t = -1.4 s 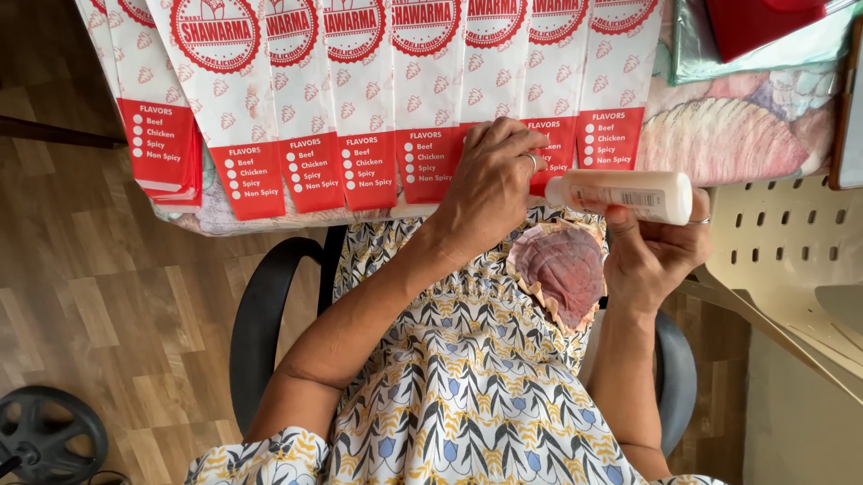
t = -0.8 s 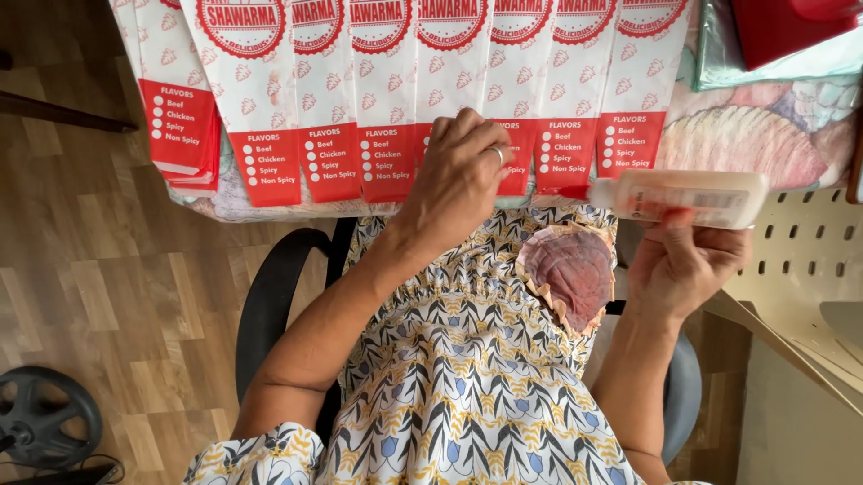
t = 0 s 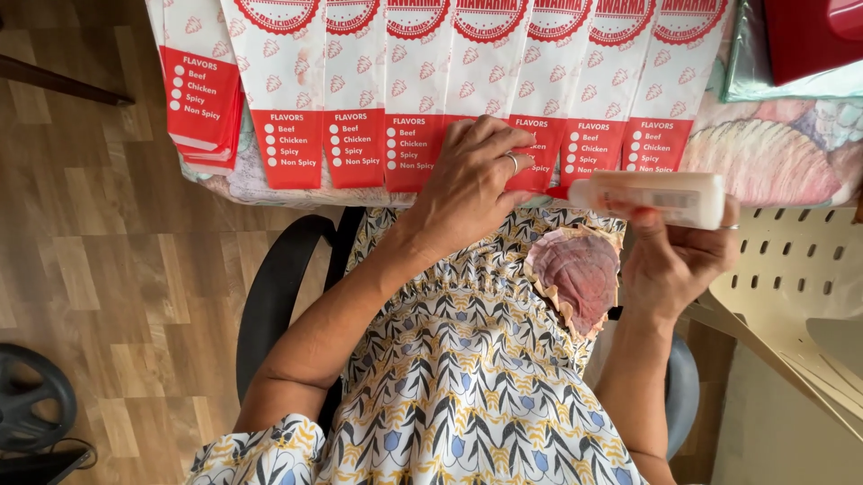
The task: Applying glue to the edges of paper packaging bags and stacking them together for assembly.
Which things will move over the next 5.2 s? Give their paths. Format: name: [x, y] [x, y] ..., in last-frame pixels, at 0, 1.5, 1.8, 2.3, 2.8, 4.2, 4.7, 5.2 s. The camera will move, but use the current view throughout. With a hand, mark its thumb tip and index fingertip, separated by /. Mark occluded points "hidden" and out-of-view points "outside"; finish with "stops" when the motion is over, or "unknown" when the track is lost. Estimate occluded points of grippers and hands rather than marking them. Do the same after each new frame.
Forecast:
white glue bottle with red nozzle: [645, 199] [544, 188] [564, 190] [540, 191] [608, 190] [480, 181] [557, 174] [415, 168]
left hand: [525, 194]/[530, 159] [450, 203]/[457, 171] [463, 200]/[457, 167] [449, 173]/[459, 158] [442, 166]/[452, 151] [386, 180]/[396, 171] [371, 169]/[381, 154] [349, 205]/[334, 157]
right hand: [646, 215]/[688, 203] [543, 205]/[579, 180] [562, 205]/[604, 183] [541, 210]/[595, 183] [608, 202]/[645, 181] [482, 198]/[515, 168] [555, 191]/[601, 184] [410, 188]/[446, 157]

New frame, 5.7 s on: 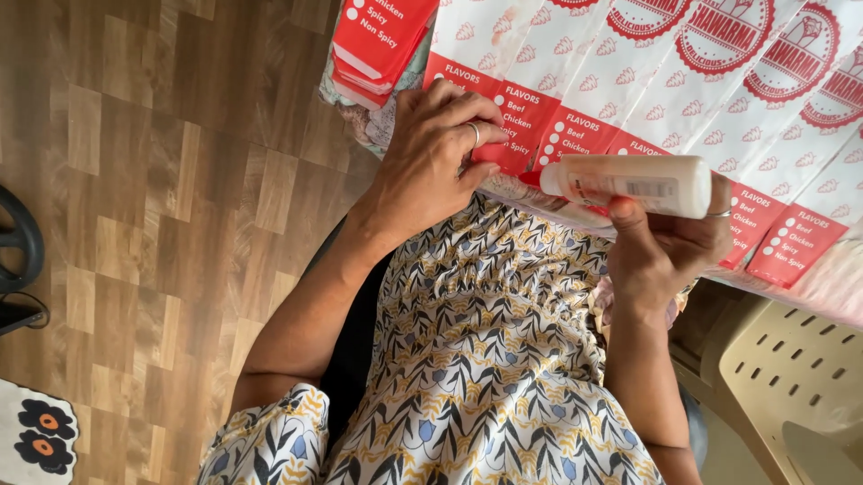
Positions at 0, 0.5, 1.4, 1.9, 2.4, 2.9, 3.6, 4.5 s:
white glue bottle with red nozzle: [626, 183] [570, 164] [524, 142] [551, 151] [497, 137] [707, 157] outside outside
left hand: [496, 172]/[502, 136] [468, 156]/[504, 132] [427, 162]/[435, 117] [429, 152]/[437, 113] [401, 144]/[435, 121] [401, 144]/[447, 112] [739, 245]/[776, 239] [770, 287]/[774, 282]
right hand: [620, 204]/[669, 193] [564, 188]/[612, 166] [512, 165]/[557, 144] [539, 178]/[585, 157] [485, 160]/[535, 128] [715, 177]/[722, 176] outside outside/[862, 304]

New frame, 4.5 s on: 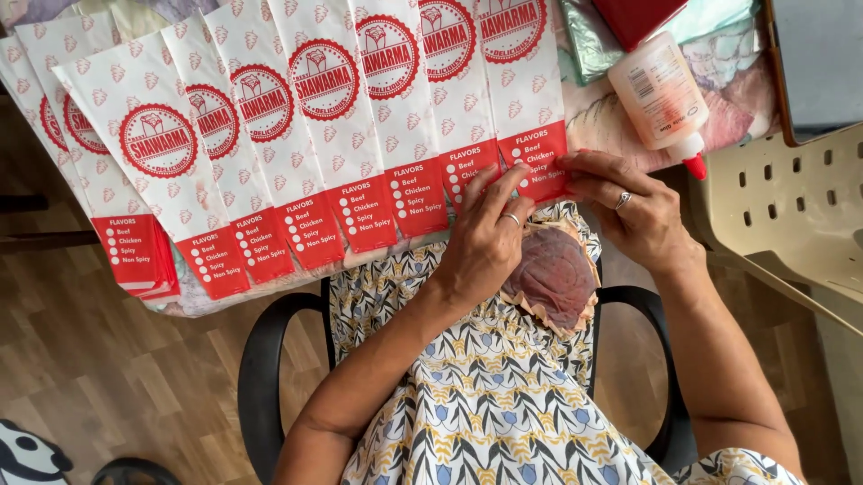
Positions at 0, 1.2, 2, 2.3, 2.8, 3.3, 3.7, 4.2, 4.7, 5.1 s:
left hand: [529, 207]/[529, 200] [536, 191]/[525, 177] [528, 194]/[528, 177] [521, 194]/[528, 179] [466, 228]/[471, 208] [467, 231]/[468, 221] [468, 215]/[461, 224] [458, 219]/[457, 216] [463, 216]/[458, 202] [470, 210]/[462, 199]
right hand: [571, 182]/[564, 185] [566, 169]/[579, 169] [568, 165]/[574, 167] [547, 174]/[567, 171] [495, 221]/[494, 204] [495, 220]/[493, 223] [489, 210]/[499, 216] [496, 195]/[508, 198] stops

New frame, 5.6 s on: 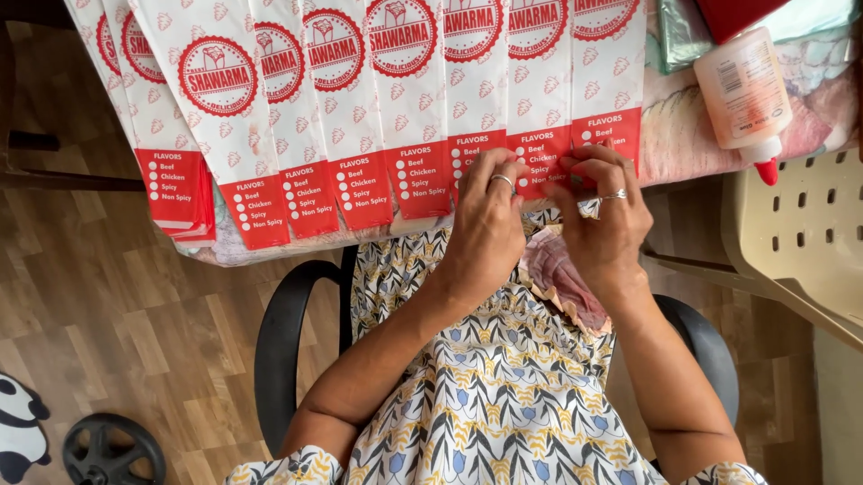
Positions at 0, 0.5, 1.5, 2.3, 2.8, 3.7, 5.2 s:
left hand: [514, 195]/[524, 174] [476, 213]/[479, 195] [472, 207]/[465, 211] [494, 202]/[464, 184] [466, 204]/[462, 188] [414, 224]/[411, 210] [403, 219]/[397, 204]
right hand: [546, 174]/[571, 170] [559, 175]/[551, 158] [492, 203]/[495, 206] [499, 187]/[500, 186] [496, 184]/[502, 180] [501, 186]/[496, 169] [435, 197]/[436, 202]

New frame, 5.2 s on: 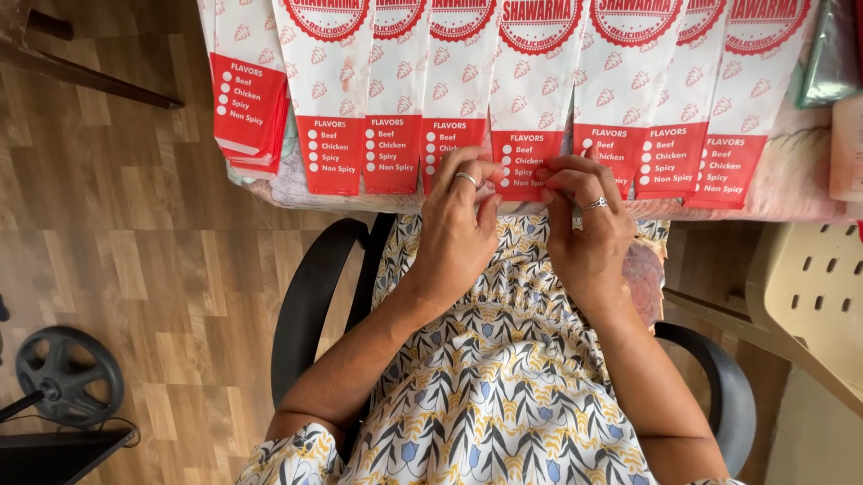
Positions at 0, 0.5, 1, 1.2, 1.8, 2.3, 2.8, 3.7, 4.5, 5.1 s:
left hand: [494, 197]/[499, 179] [498, 188]/[499, 162] [509, 188]/[508, 162] [492, 201]/[508, 178] [434, 205]/[441, 191] [438, 196]/[432, 196] [434, 190]/[419, 189] [429, 184]/[425, 167] [366, 204]/[364, 188] [372, 198]/[371, 194]
right hand: [546, 180]/[547, 186] [545, 183]/[549, 184] [547, 184]/[546, 181] [547, 184]/[542, 175] [458, 205]/[459, 191] [459, 194]/[466, 196] [450, 179]/[461, 173] [461, 183]/[465, 174] [421, 192]/[407, 175] [387, 203]/[391, 199]

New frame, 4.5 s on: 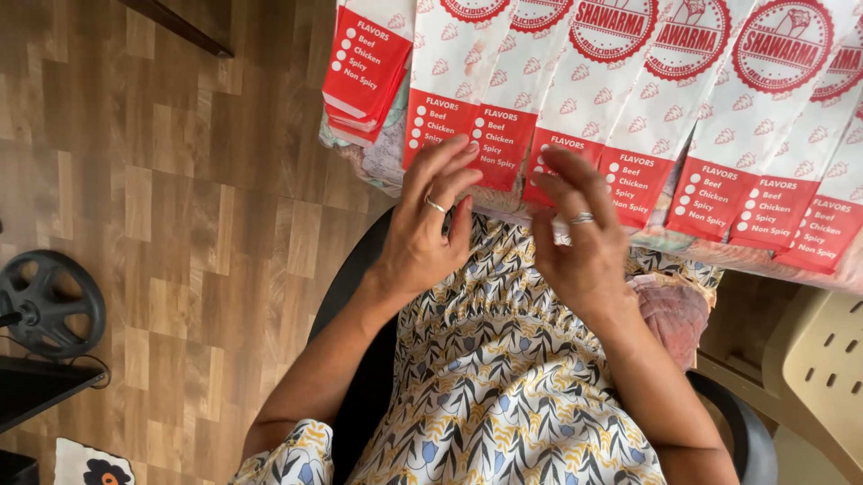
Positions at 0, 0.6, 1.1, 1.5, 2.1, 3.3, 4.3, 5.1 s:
left hand: [471, 194]/[483, 178] [468, 190]/[469, 186] [469, 176]/[452, 180] [462, 171]/[457, 167] [461, 169]/[454, 153] [404, 171]/[406, 166] [386, 149]/[390, 142] [397, 146]/[384, 122]
right hand: [536, 194]/[531, 174] [496, 198]/[500, 194] [500, 183]/[509, 195] [503, 175]/[502, 174] [486, 176]/[503, 168] [427, 179]/[432, 172] [438, 164]/[437, 155] [441, 166]/[441, 152]

